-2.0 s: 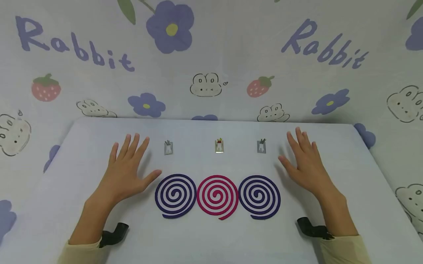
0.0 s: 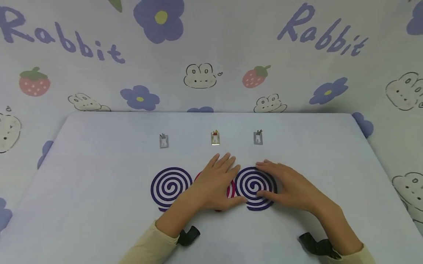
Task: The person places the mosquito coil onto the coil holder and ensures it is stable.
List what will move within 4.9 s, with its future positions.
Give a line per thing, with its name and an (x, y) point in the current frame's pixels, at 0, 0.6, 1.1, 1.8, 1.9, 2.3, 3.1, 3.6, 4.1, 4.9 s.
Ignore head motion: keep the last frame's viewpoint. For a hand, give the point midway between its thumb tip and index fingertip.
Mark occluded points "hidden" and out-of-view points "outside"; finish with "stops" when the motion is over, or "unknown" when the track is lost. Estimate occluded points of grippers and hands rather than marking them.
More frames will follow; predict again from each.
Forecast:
purple mosquito coil: (256, 188) (256, 188) (257, 190) (258, 183) (258, 181) (255, 179) (255, 178) (255, 170) (255, 152) (257, 128)
left hand: (243, 177) (250, 185) (248, 183) (251, 180) (250, 178) (248, 174) (246, 175) (248, 167) (249, 150) (249, 129)
right hand: (256, 175) (258, 185) (262, 184) (261, 178) (261, 178) (260, 177) (256, 175) (258, 167) (258, 153) (258, 130)

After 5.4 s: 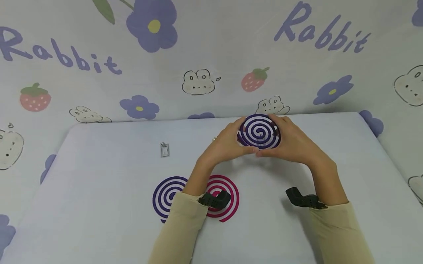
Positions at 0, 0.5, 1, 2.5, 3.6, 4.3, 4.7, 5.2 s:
left hand: (252, 133) (252, 130) (253, 126) (256, 124) (256, 127) stops
right hand: (260, 134) (263, 134) (265, 132) (270, 121) (269, 125) stops

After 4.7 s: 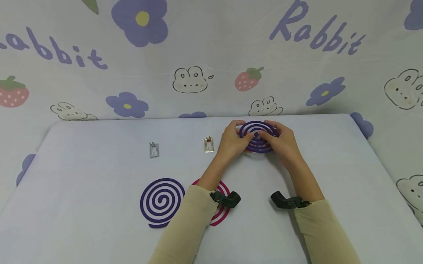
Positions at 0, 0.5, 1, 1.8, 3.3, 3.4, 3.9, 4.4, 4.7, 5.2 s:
left hand: (249, 128) (250, 129) (250, 129) (250, 129) (249, 128) (249, 128) (249, 129) (241, 132) (240, 142) (221, 159)
right hand: (261, 127) (260, 127) (259, 128) (259, 128) (261, 128) (261, 128) (265, 124) (263, 122) (256, 123) (236, 143)

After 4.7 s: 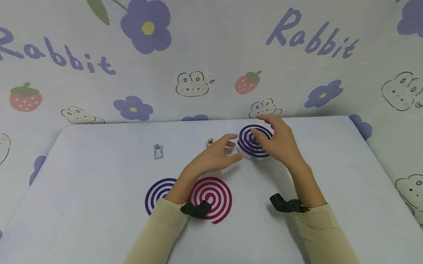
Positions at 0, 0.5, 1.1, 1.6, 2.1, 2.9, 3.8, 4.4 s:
pink mosquito coil: (210, 199) (210, 199) (210, 199) (210, 199) (211, 198) (216, 200) (220, 198) (217, 185)
left hand: (241, 143) (223, 159) (207, 177) (211, 190) (211, 192) (212, 196) (217, 193) (213, 183)
right hand: (255, 125) (236, 144) (224, 176) (222, 191) (221, 193) (221, 193) (224, 190) (220, 180)

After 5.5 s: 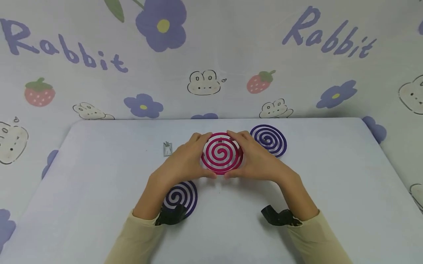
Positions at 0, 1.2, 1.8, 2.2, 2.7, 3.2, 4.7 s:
pink mosquito coil: (222, 153) (223, 134) (221, 134) (220, 136) (222, 139) (221, 140) (217, 140)
left hand: (218, 153) (217, 128) (213, 126) (216, 129) (217, 132) (216, 133) (216, 129)
right hand: (228, 152) (231, 134) (227, 124) (227, 125) (228, 127) (226, 128) (224, 130)

